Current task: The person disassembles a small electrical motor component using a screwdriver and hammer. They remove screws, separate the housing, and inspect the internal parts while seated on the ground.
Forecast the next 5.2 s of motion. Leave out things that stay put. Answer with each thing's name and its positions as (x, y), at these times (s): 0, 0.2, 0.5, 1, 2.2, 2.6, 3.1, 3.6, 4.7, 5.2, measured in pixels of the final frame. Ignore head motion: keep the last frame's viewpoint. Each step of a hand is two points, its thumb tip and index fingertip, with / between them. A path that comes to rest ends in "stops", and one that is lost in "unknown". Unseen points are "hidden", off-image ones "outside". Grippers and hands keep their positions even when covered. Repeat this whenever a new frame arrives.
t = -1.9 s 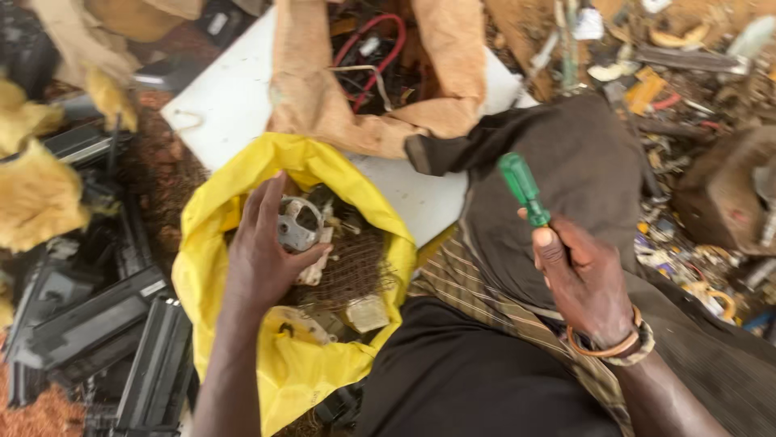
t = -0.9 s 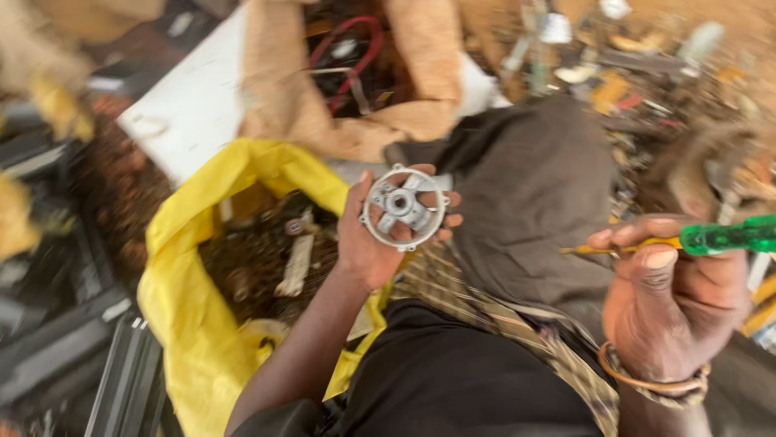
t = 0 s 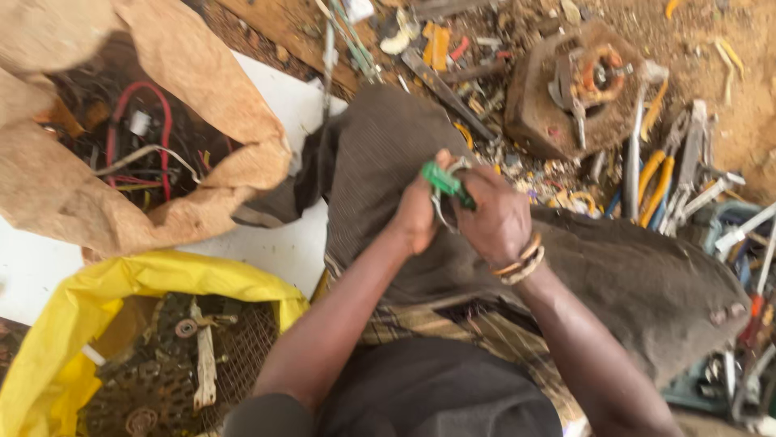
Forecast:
green-handled screwdriver: (458, 192) (448, 196) (456, 190) (463, 180) (523, 152) (521, 153) (520, 156) (594, 199) hidden hidden
round aluminium motor end cap: (449, 197) (454, 184) (453, 186) (452, 184) (501, 156) (498, 156) (495, 165) (443, 122) hidden hidden
left hand: (440, 156)/(464, 166) (444, 158)/(462, 166) (443, 160)/(462, 166) (437, 158)/(456, 157) (507, 128)/(512, 144) (501, 130)/(510, 140) (502, 132)/(508, 144) (407, 86)/(454, 93) (401, 140)/(388, 102) (484, 125)/(477, 95)
right hand: (458, 192)/(459, 178) (458, 200)/(456, 182) (460, 194)/(458, 179) (456, 187)/(472, 189) (511, 157)/(512, 161) (509, 158)/(512, 161) (507, 161)/(510, 164) (583, 173)/(584, 173) (616, 191)/(606, 190) (636, 238)/(638, 228)

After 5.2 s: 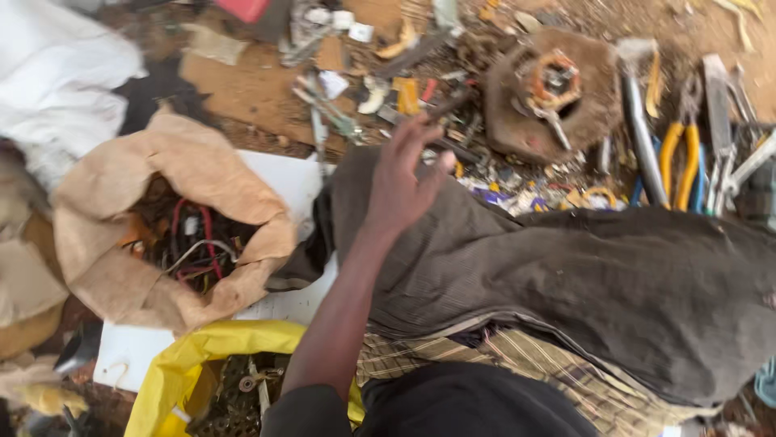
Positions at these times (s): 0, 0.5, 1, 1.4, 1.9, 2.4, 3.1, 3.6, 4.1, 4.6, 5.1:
copper-wound motor stator: (553, 81) (547, 91) (523, 70) (506, 83) (523, 90) (507, 79) (494, 71) (470, 62) (496, 54) (505, 52) (474, 38)
aluminium motor housing with rod: (541, 107) (538, 125) (542, 107) (524, 117) (540, 137) (537, 129) (495, 118) (463, 100) (492, 92) (504, 90) (481, 95)
motor rotor with shaft: (557, 80) (549, 89) (520, 65) (517, 67) (513, 69) (498, 64) (491, 75) (469, 69) (499, 60) (515, 56) (488, 74)
steel hammer: (639, 124) (639, 124) (639, 124) (639, 124) (639, 124) (639, 124) (639, 124) (627, 126) (699, 103) (601, 86) (674, 94)
left hand: (449, 162)/(440, 137) (557, 137)/(528, 63) (543, 101)/(518, 63) (492, 88)/(510, 79) (508, 99)/(529, 88) (495, 86)/(514, 64) (519, 101)/(500, 52) (494, 90)/(454, 30) (517, 80)/(476, 20) (524, 77)/(474, 15) (494, 48)/(461, 16)
right hand: (665, 226)/(667, 215) (716, 242)/(731, 212) (536, 247)/(521, 227) (552, 165)/(600, 124) (512, 133)/(540, 96) (514, 126)/(533, 94) (518, 156)/(559, 75) (621, 154)/(640, 144) (637, 130)/(623, 128) (556, 132)/(551, 117) (643, 128)/(630, 121)

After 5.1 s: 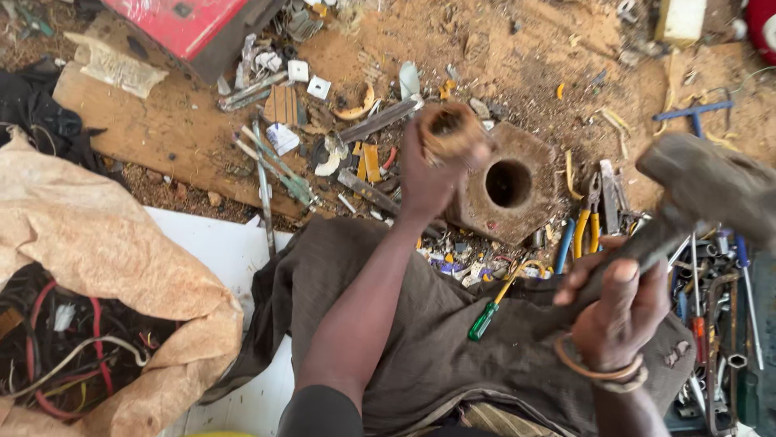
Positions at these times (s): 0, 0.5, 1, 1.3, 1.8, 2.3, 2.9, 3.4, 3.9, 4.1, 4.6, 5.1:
green-handled screwdriver: (493, 306) (493, 306) (493, 306) (493, 306) (493, 306) (493, 306) (493, 306) (489, 307) (541, 331) (585, 335) (525, 297) (494, 267)
copper-wound motor stator: (449, 131) (357, 124) (389, 84) stops
aluminium motor housing with rod: (443, 177) (420, 175) (422, 161) (459, 166) (529, 268) (535, 202) (470, 160) (451, 188) (445, 184) (445, 184) (434, 187) (432, 189)
motor rotor with shaft: (451, 158) (425, 165) (418, 158) (438, 159) (503, 261) (542, 205) (463, 187) (460, 196) (447, 203) (445, 204) (429, 208) (430, 212)
steel hammer: (649, 240) (588, 228) (556, 228) (563, 227) stops
left hand: (473, 149)/(440, 109) (370, 124)/(329, 126) (425, 176)/(426, 140) (436, 163)/(426, 136) (485, 256)/(465, 203) (521, 243)/(525, 169) (465, 163)/(449, 145) (448, 164)/(451, 176) (439, 166)/(443, 173) (437, 165)/(439, 179) (434, 168)/(418, 169) (433, 171)/(411, 169)
right hand: (627, 265)/(603, 247) (577, 214)/(574, 215) (559, 221)/(567, 213) (566, 239)/(564, 224) (501, 303)/(534, 241) (508, 240)/(563, 178) (520, 243)/(531, 232) (446, 339)/(470, 319) (547, 341)/(563, 341) (620, 360)/(625, 345) (526, 312)/(528, 294) (500, 279)/(503, 263)

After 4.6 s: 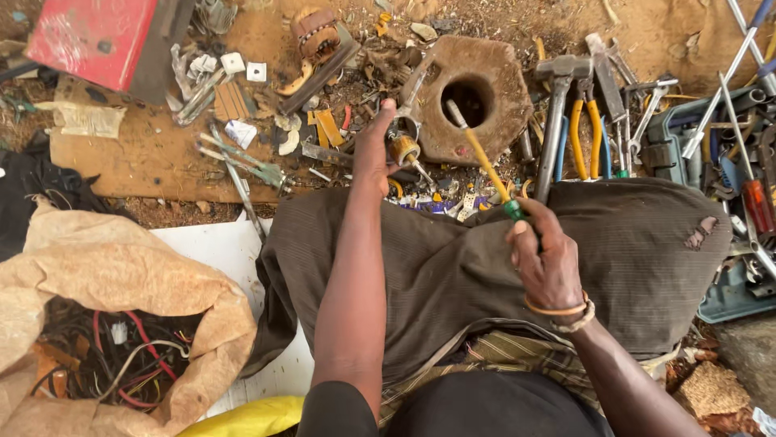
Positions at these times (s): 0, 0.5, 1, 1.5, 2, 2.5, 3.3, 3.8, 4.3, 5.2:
green-handled screwdriver: (513, 209) (466, 187) (470, 190) (473, 187) (473, 189) (474, 180) (475, 162) (474, 158) (463, 149) (530, 136)
aluminium motor housing with rod: (401, 126) (400, 129) (401, 129) (402, 129) (405, 133) (403, 130) (401, 131) (400, 131) (400, 128) (419, 121)
motor rotor with shaft: (404, 149) (406, 153) (406, 154) (407, 154) (408, 156) (405, 153) (407, 149) (408, 146) (408, 140) (428, 134)
left hand: (389, 106)/(388, 114) (389, 110)/(382, 117) (388, 110)/(387, 118) (389, 109)/(381, 121) (399, 112)/(369, 124) (396, 111)/(373, 119) (383, 110)/(388, 112) (378, 110)/(389, 110) (370, 106)/(388, 106) (386, 99)/(404, 91)
right hand: (517, 223)/(519, 204) (476, 197)/(479, 180) (478, 199)/(480, 182) (483, 196)/(482, 180) (485, 201)/(481, 185) (479, 185)/(479, 170) (486, 165)/(499, 160) (482, 166)/(495, 160) (470, 161)/(486, 152) (561, 139)/(574, 128)

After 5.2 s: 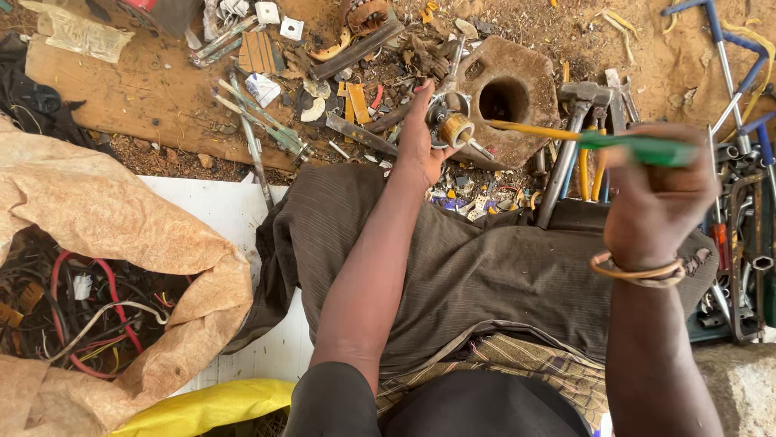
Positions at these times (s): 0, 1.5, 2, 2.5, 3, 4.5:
green-handled screwdriver: (589, 140) (497, 135) (509, 137) (507, 137) (502, 141) (502, 174)
aluminium motor housing with rod: (447, 115) (480, 117) (482, 118) (483, 118) (479, 112) (486, 116)
motor rotor with shaft: (455, 130) (458, 124) (462, 123) (464, 123) (462, 116) (490, 153)
left hand: (424, 85)/(435, 83) (478, 109)/(452, 108) (482, 108)/(451, 105) (484, 107)/(467, 114) (483, 103)/(456, 96) (457, 88)/(462, 93)
right hand: (622, 146)/(637, 137) (485, 132)/(490, 129) (492, 133)/(490, 128) (488, 130)/(490, 131) (492, 129)/(499, 127) (484, 165)/(503, 156)

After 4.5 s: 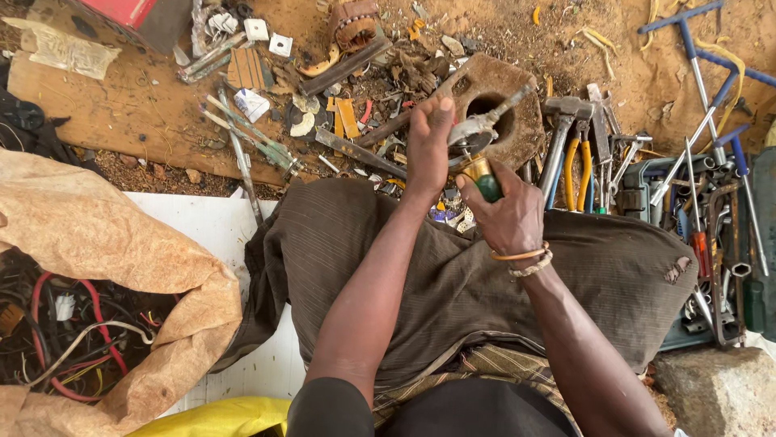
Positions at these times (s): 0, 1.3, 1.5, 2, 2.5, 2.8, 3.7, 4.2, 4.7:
green-handled screwdriver: (487, 187) (510, 206) (391, 323) (572, 284) (555, 236) (542, 231) (537, 220) (540, 217) (550, 189)
aluminium motor housing with rod: (470, 131) (424, 117) (426, 139) (429, 155) (430, 152) (431, 150) (437, 148) (439, 147) (445, 149)
motor rotor with shaft: (477, 165) (474, 178) (353, 270) outside stops
left hand: (442, 104)/(447, 108) (393, 99)/(424, 106) (403, 116)/(428, 125) (390, 132)/(438, 136) (394, 124)/(440, 134) (394, 119)/(443, 133) (406, 117)/(448, 132) (410, 118)/(449, 132) (420, 118)/(454, 132)
right hand: (470, 178)/(489, 169) (474, 216)/(495, 176) (379, 356)/(364, 301) (539, 296)/(548, 254) (570, 252)/(577, 236) (557, 245)/(558, 228) (548, 233)/(553, 215) (550, 230)/(555, 213) (571, 183)/(594, 166)

